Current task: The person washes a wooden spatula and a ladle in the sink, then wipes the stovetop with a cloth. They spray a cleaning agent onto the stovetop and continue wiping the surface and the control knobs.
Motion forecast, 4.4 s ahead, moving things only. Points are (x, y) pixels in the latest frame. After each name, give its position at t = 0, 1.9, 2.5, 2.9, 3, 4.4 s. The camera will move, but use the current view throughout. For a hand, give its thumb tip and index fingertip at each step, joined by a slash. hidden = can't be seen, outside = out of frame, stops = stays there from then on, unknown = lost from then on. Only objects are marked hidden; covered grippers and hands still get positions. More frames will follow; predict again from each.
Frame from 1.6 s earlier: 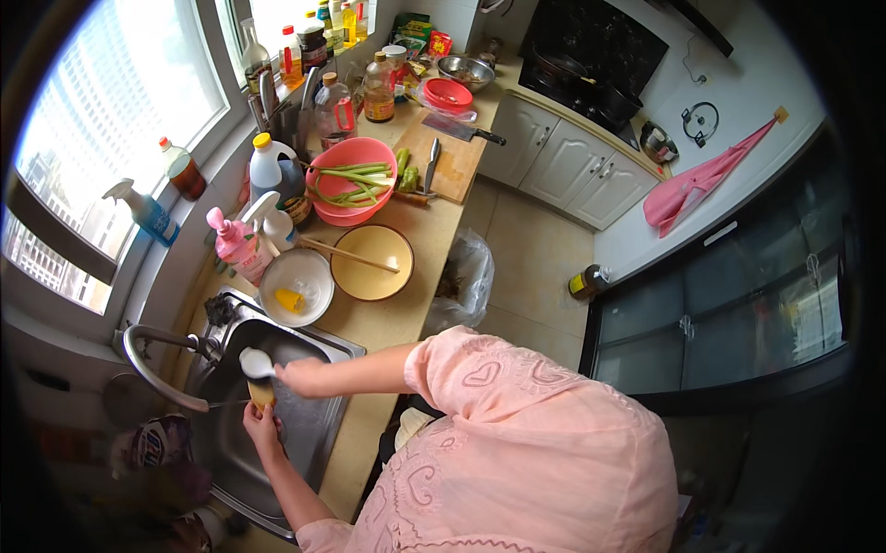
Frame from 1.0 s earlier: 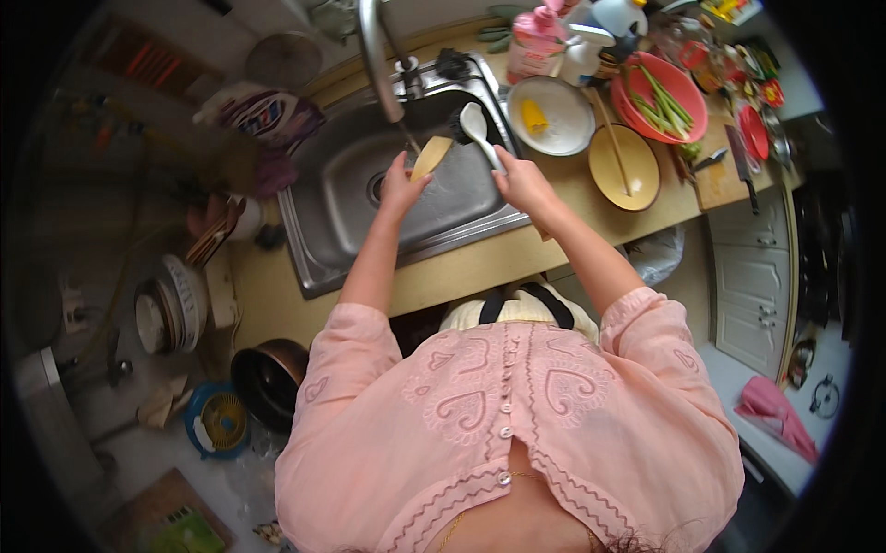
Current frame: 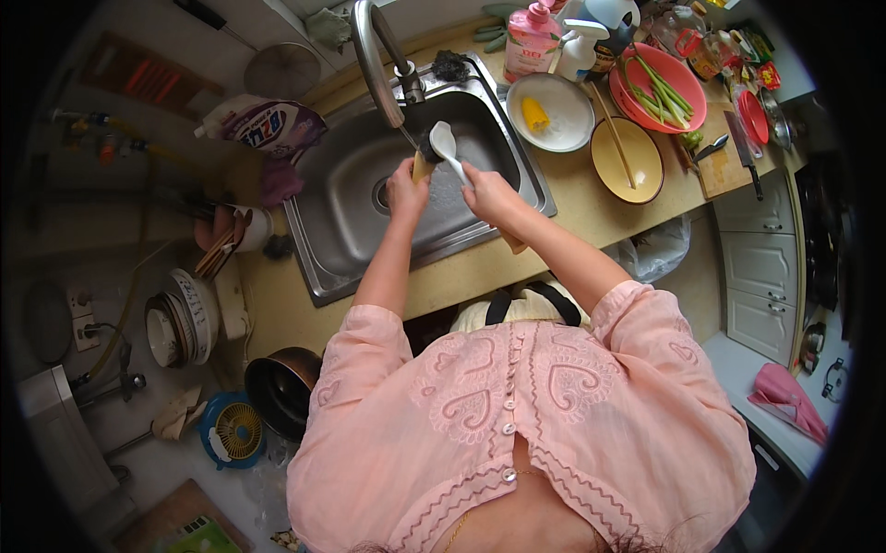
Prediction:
wooden spatula: (419, 170) (420, 160) (439, 169) (433, 158) (431, 170) (447, 160)
white dish brush with wooden handle: (464, 177) (484, 166) (567, 218) (569, 225) stops
left hand: (427, 178)/(416, 163) (427, 171)/(424, 169) (423, 148)/(423, 137) (419, 143)/(423, 133) (404, 137)/(412, 131) (425, 141)/(425, 136)
right hand: (466, 189)/(465, 173) (483, 184)/(483, 164) (568, 227)/(573, 210) (456, 192)/(454, 203) (461, 200)/(460, 211) (486, 195)/(480, 176)

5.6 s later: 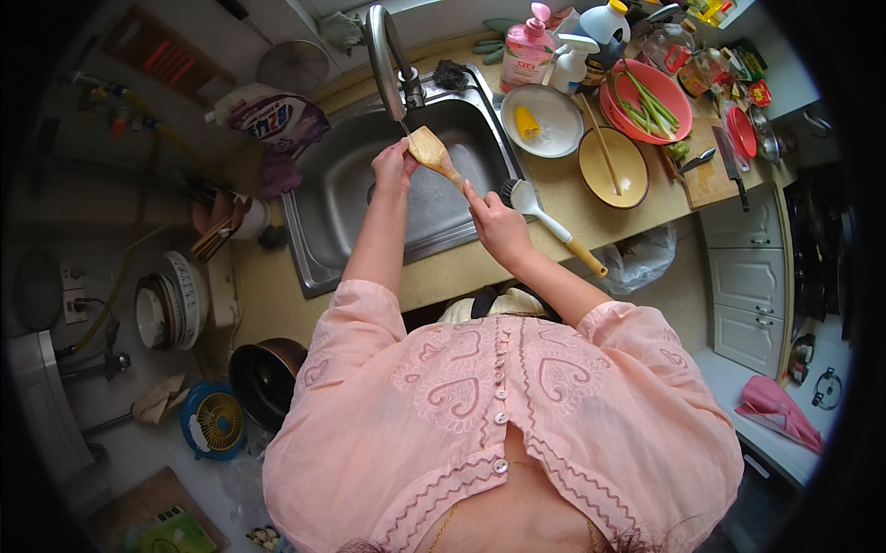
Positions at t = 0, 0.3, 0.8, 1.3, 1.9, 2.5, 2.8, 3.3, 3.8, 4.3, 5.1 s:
wooden spatula: (442, 162) (444, 164) (446, 179) (447, 181) (448, 177) (443, 177) (441, 162) (441, 164) (437, 170) (438, 179) (403, 186)
left hand: (407, 143)/(408, 140) (411, 144)/(412, 139) (419, 143)/(416, 141) (428, 144)/(419, 140) (421, 141)/(418, 140) (410, 141)/(416, 138) (429, 151)/(436, 143) (428, 148)/(429, 142) (411, 150)/(420, 149) (425, 165)/(435, 163) (394, 180)/(393, 177)
right hand: (475, 211)/(469, 185) (476, 211)/(469, 187) (479, 210)/(466, 203) (478, 210)/(473, 200) (479, 210)/(476, 202) (478, 207)/(471, 206) (472, 192)/(463, 197) (469, 198)/(462, 203) (466, 200)/(458, 208) (449, 151)/(450, 140) (421, 168)/(422, 164)

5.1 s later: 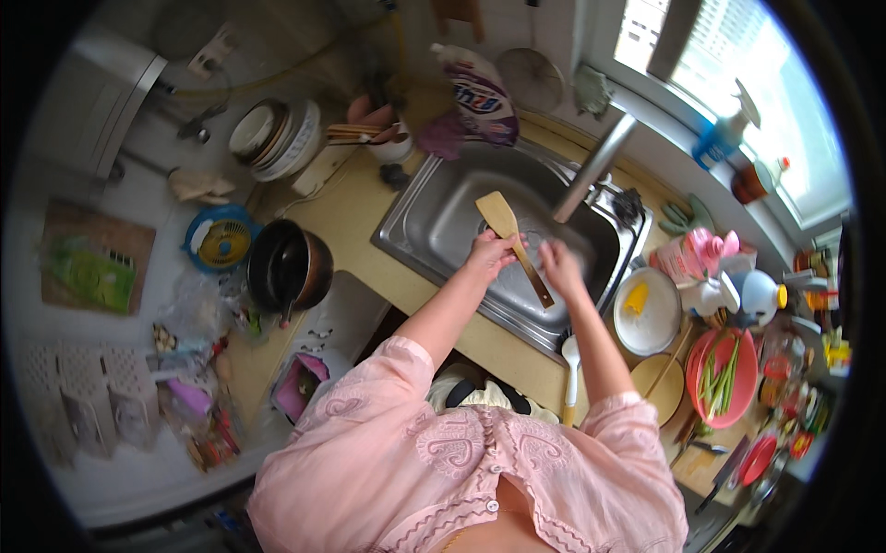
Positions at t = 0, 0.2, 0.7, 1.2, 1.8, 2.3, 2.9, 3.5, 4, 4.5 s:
wooden spatula: (515, 245) (506, 245) (544, 253) (534, 242) (504, 240) (457, 228) (425, 192) (473, 232) (531, 254) (529, 265)
left hand: (515, 235)/(516, 231) (501, 236)/(507, 239) (480, 217)/(490, 205) (461, 222)/(470, 213) (456, 220)/(454, 205) (427, 177)/(438, 173) (416, 179)/(433, 169) (460, 207)/(476, 206) (474, 240)/(478, 223) (477, 233)/(477, 224)
right hand: (539, 248)/(544, 245) (524, 270)/(518, 270) (554, 270)/(549, 265) (542, 259)/(538, 256) (523, 260)/(520, 255) (490, 271)/(479, 268) (530, 263)/(518, 255) (501, 284)/(506, 288) (539, 286)/(545, 294) (536, 279)/(542, 289)

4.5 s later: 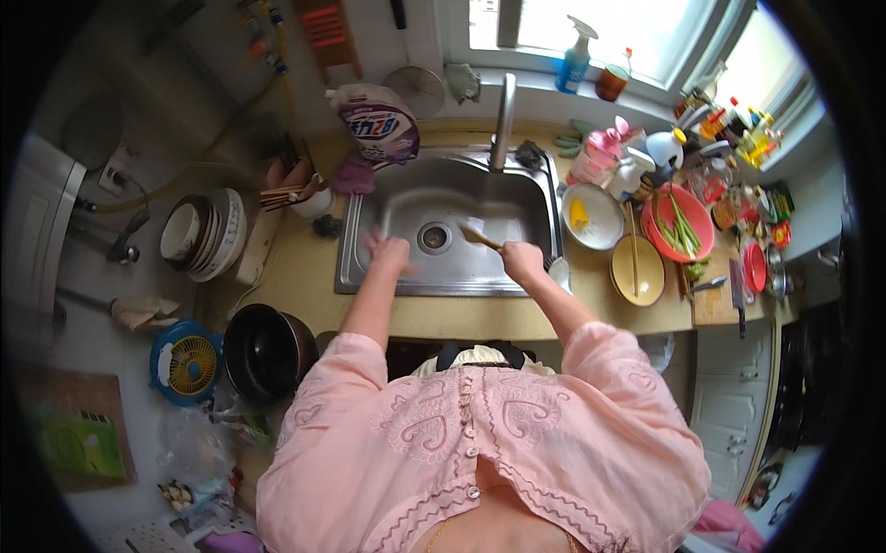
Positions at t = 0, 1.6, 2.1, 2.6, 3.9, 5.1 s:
wooden spatula: (485, 239) (451, 208) (422, 194) (268, 156) (268, 177) (268, 177)
left hand: (430, 235)/(423, 231) (388, 203)/(407, 198) (377, 188)/(387, 192) (226, 163)/(232, 164) (396, 211)/(396, 216) (451, 149)/(452, 130)
right hand: (496, 248)/(504, 255) (484, 229)/(488, 245) (469, 226)/(471, 246) (442, 231)/(436, 237) (427, 245)/(427, 238) (532, 273)/(525, 268)

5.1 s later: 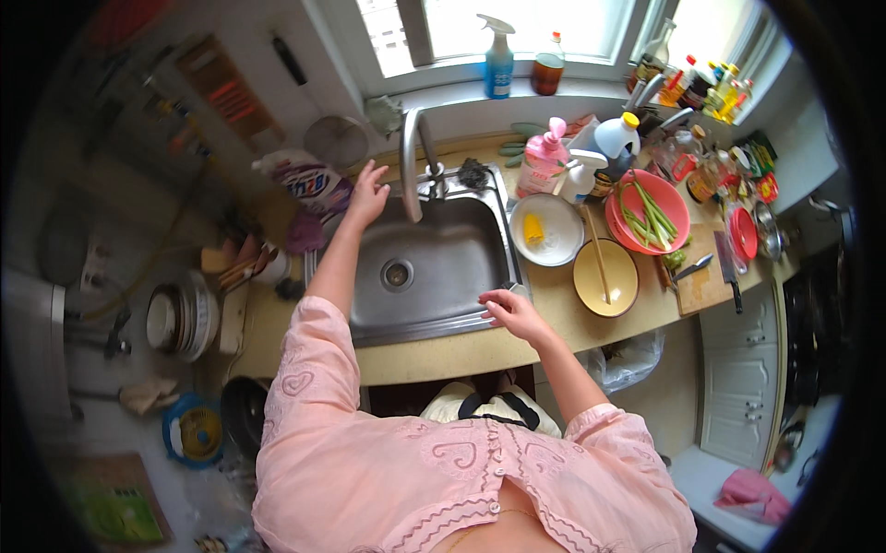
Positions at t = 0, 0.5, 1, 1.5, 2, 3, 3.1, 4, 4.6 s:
pale green cleaning cloth: (383, 115) (383, 115) (379, 107) (378, 109) (367, 151) (647, 434) (655, 438) (674, 356) (698, 365)
white dish drawer: hidden hidden hidden hidden hidden (683, 328) (683, 328) (683, 328) (623, 321)
left hand: (387, 188)/(385, 168) (386, 146)/(377, 135) (385, 135)/(378, 119) (397, 133)/(383, 113) (390, 162)/(385, 147) (634, 422)/(625, 400) (641, 423)/(633, 405) (658, 354)/(652, 347) (670, 377)/(663, 369)
right hand: (488, 305)/(481, 299) (509, 323)/(505, 319) (509, 337)/(504, 332) (518, 353)/(515, 347) (507, 342)/(503, 337) (632, 427)/(636, 415) (640, 431)/(640, 420) (668, 344)/(660, 342) (642, 329)/(634, 317)

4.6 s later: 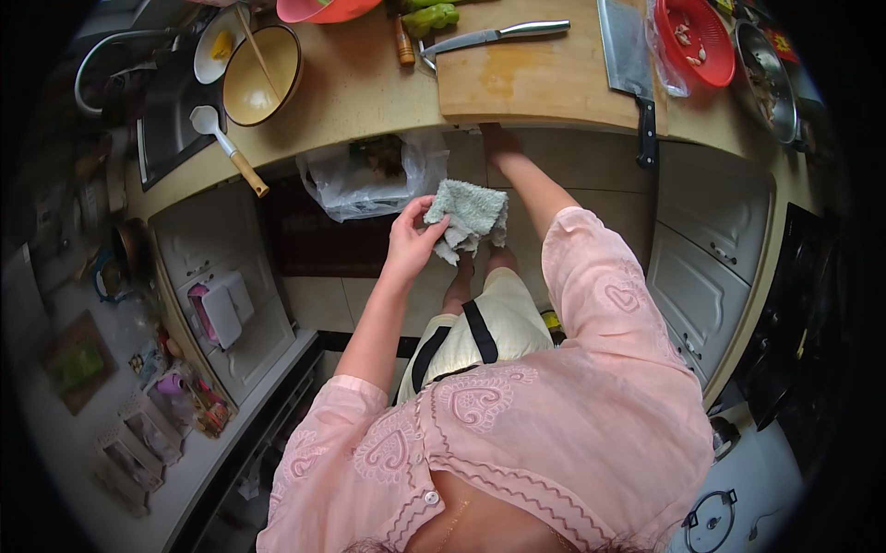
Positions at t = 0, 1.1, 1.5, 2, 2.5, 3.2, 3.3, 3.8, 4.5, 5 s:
pale green cleaning cloth: (468, 216) (445, 251) (497, 269) (553, 292) (640, 295) (693, 373) (699, 364) (740, 340) (759, 314) (795, 257)
small bin lined with a plastic bag: (374, 171) (374, 171) (392, 245) (383, 250) (520, 284) (710, 269) (716, 265) (714, 263) (718, 276) (724, 258)
white dish drawer: (478, 129) (507, 139) stops
left hand: (448, 220)/(442, 202) (432, 254)/(427, 238) (384, 220)/(383, 189) (362, 216)/(359, 199) (486, 259)/(474, 235) (704, 246)/(696, 239) (709, 247)/(701, 238) (711, 246)/(700, 238) (709, 264)/(699, 257) (712, 245)/(701, 238)
right hand: (491, 141)/(483, 123) (460, 248)/(459, 223) (520, 268)/(522, 245) (577, 305)/(591, 283) (652, 304)/(652, 294) (711, 384)/(699, 364) (713, 367)/(704, 353) (740, 346)/(749, 348) (757, 319)/(762, 314) (799, 261)/(797, 251)

